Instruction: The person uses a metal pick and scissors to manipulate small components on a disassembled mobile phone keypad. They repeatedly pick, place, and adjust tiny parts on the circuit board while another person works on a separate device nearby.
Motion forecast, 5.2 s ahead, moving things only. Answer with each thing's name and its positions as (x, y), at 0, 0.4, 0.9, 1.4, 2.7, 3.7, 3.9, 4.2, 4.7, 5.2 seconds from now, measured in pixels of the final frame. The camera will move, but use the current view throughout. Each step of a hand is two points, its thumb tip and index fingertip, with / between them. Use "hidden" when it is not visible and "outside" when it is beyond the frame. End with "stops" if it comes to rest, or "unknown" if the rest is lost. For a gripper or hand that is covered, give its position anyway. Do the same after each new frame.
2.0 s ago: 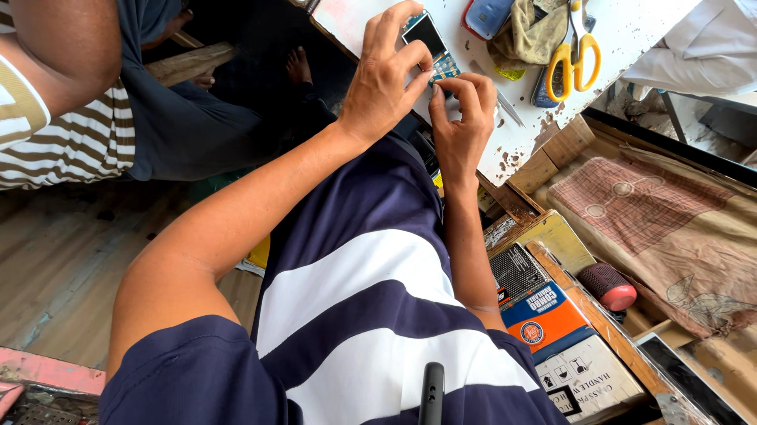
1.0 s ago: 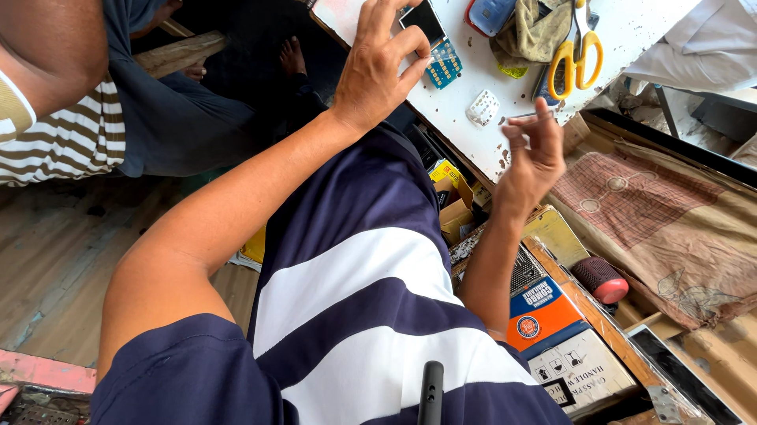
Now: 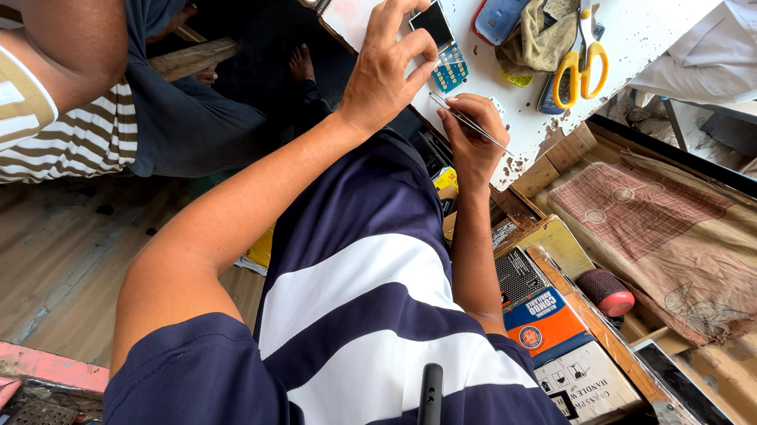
right hand: (440, 112)/(452, 102) (438, 111)/(449, 103) (443, 110)/(453, 104) (445, 108)/(453, 103) (449, 87)/(458, 85) stops

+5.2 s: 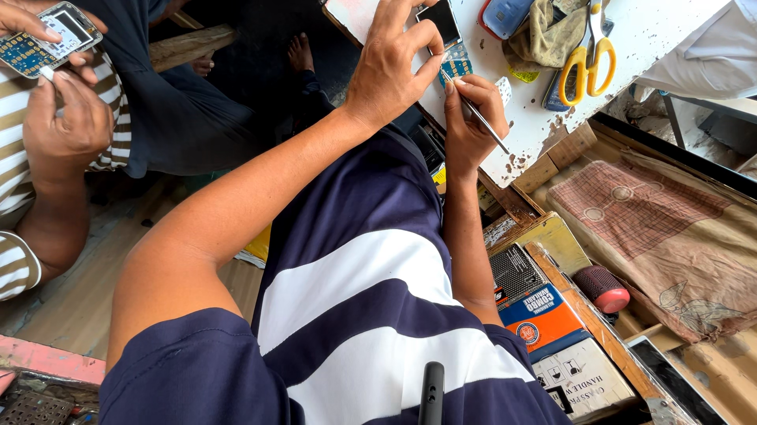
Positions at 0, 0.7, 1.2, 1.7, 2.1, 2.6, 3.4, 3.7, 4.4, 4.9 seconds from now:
phone circuit board with screen: (446, 41) (445, 41) (446, 41) (445, 44) (449, 50) (446, 57) (445, 63) stops
metal tweezers: (477, 113) (475, 115) (476, 115) (486, 121) (473, 129) (463, 120) (453, 110) (448, 116) (449, 120) (479, 106)
left hand: (441, 53)/(429, 53) (440, 53)/(428, 53) (441, 59)/(430, 58) (420, 60)/(437, 51) (435, 59)/(442, 55) (432, 51)/(434, 49) (434, 55)/(440, 48) (434, 64)/(443, 49) (438, 64)/(447, 50) (425, 50)/(449, 44)
right hand: (450, 86)/(459, 87) (447, 85)/(456, 87) (447, 85)/(457, 86) (460, 93)/(469, 93) (460, 100)/(464, 92) (446, 102)/(450, 95) (432, 96)/(437, 93) (432, 101)/(435, 102) (432, 100)/(440, 102) (471, 99)/(483, 100)

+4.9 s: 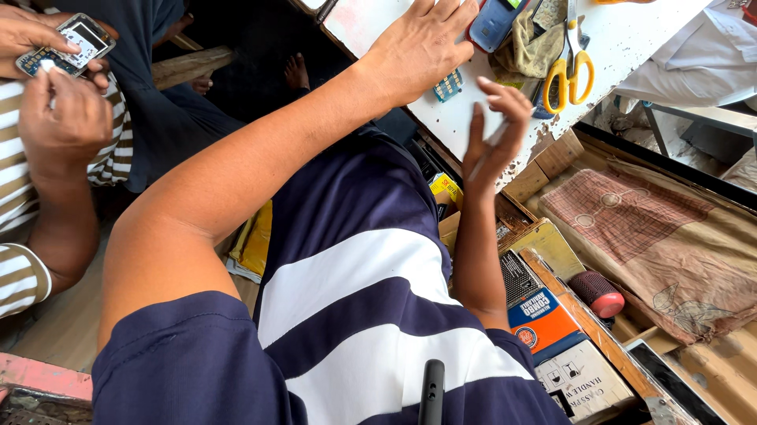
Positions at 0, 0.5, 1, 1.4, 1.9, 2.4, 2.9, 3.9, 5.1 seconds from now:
phone circuit board with screen: (444, 73) (442, 47) (442, 47) (442, 47) (442, 47) (442, 47) (442, 47) (456, 57) (478, 71)
metal tweezers: (480, 108) (511, 93) (480, 104) stops
black smartphone: (432, 394) (432, 394) (334, 371) (429, 113) (422, 84) (409, 92) (492, 190) hidden hidden
left hand: (426, 56)/(449, 50) (400, 331)/(462, 310) (366, 340)/(386, 348) (439, 161)/(480, 156) (449, 139)/(485, 132) (432, 138)/(469, 131) (460, 219)/(447, 222) (446, 75)/(487, 49) (470, 93)/(518, 71)
right hand: (474, 101)/(486, 101) (490, 87)/(485, 100) (476, 98)/(494, 111) (614, 120)/(605, 107) (609, 90)/(601, 71) (608, 92)/(611, 83) (606, 231)/(585, 129) (410, 215)/(403, 199) (416, 199)/(413, 180)

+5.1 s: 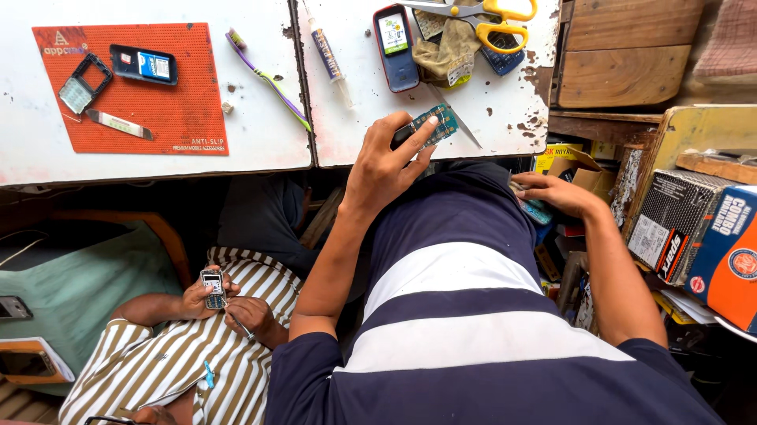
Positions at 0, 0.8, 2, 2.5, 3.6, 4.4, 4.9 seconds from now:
phone circuit board with screen: (426, 128) (428, 140) (428, 120) (434, 123) (445, 115) stops
yellow-handled scissors: (478, 15) (488, 15) (500, 191) (490, 186) (480, 160) (482, 155) (482, 151)
left hand: (429, 148)/(434, 118) (430, 154)/(423, 130) (421, 131)/(412, 107) (429, 137)/(423, 112) (438, 137)/(431, 115) (440, 136)/(434, 112) (445, 137)/(441, 114)
right hand: (520, 194)/(510, 178) (529, 49)/(525, 23) (522, 211)/(477, 197) (516, 207)/(474, 191) (484, 198)/(485, 155) (487, 193)/(493, 152) (487, 188)/(496, 148)

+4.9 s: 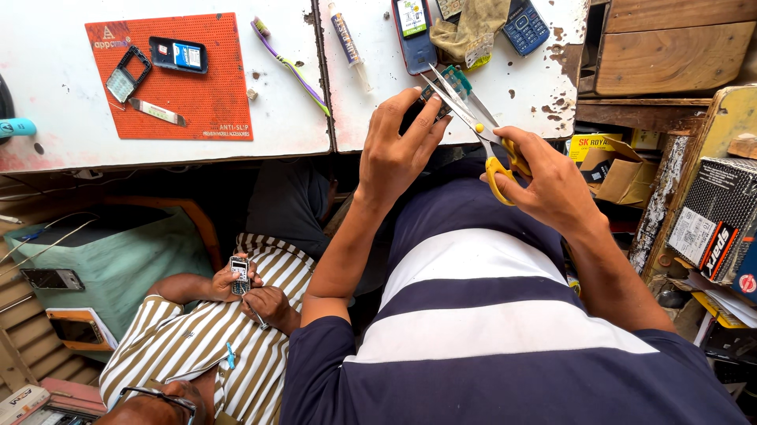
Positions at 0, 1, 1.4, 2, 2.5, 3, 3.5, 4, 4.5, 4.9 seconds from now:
phone circuit board with screen: (438, 94) (441, 97) (440, 101) (404, 124) (398, 114) stops
yellow-handled scissors: (484, 135) (486, 131) (486, 125) (542, 108) (534, 104) (522, 78) stops
white keypad dome sheet: hidden hidden hidden hidden hidden (498, 99) (477, 121) (474, 127) (463, 116) (450, 86)
left hand: (444, 121)/(437, 96) (443, 123)/(438, 100) (446, 126)/(440, 103) (408, 139)/(411, 112) (451, 95)/(439, 65) (479, 119)/(487, 112) (469, 139)/(467, 127) (470, 137)/(469, 128) (463, 128)/(449, 117) (442, 100)/(435, 99)
right hand: (492, 174)/(502, 132) (496, 169)/(505, 127) (500, 165)/(506, 125) (548, 148)/(562, 116) (534, 139)/(563, 117) (536, 110)/(531, 85) (491, 125)/(495, 111) (483, 131)/(484, 120) (499, 109)/(501, 104) (501, 120)/(504, 116)

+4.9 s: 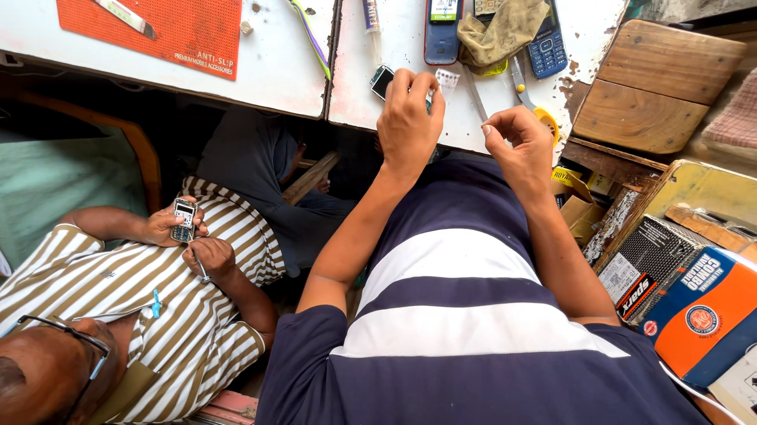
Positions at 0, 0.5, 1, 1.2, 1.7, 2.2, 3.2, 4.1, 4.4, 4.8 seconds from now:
white keypad dome sheet: (446, 80) (453, 80) (442, 83) (433, 83) (376, 105) (326, 86) (340, 95) stops
left hand: (437, 92)/(431, 88) (446, 91)/(439, 89) (431, 77)/(438, 67) (433, 72)/(439, 57) (361, 108)/(354, 92) (311, 81)/(315, 69) (412, 108)/(403, 113) (414, 96)/(409, 98) stops
right hand: (486, 129)/(489, 126) (489, 126)/(491, 124) (484, 127)/(486, 125) (484, 128)/(486, 126) (466, 128)/(469, 124) (466, 125)/(467, 122) (441, 133)/(439, 125) (435, 110)/(437, 102) (436, 105)/(436, 98) (436, 101)/(438, 95)

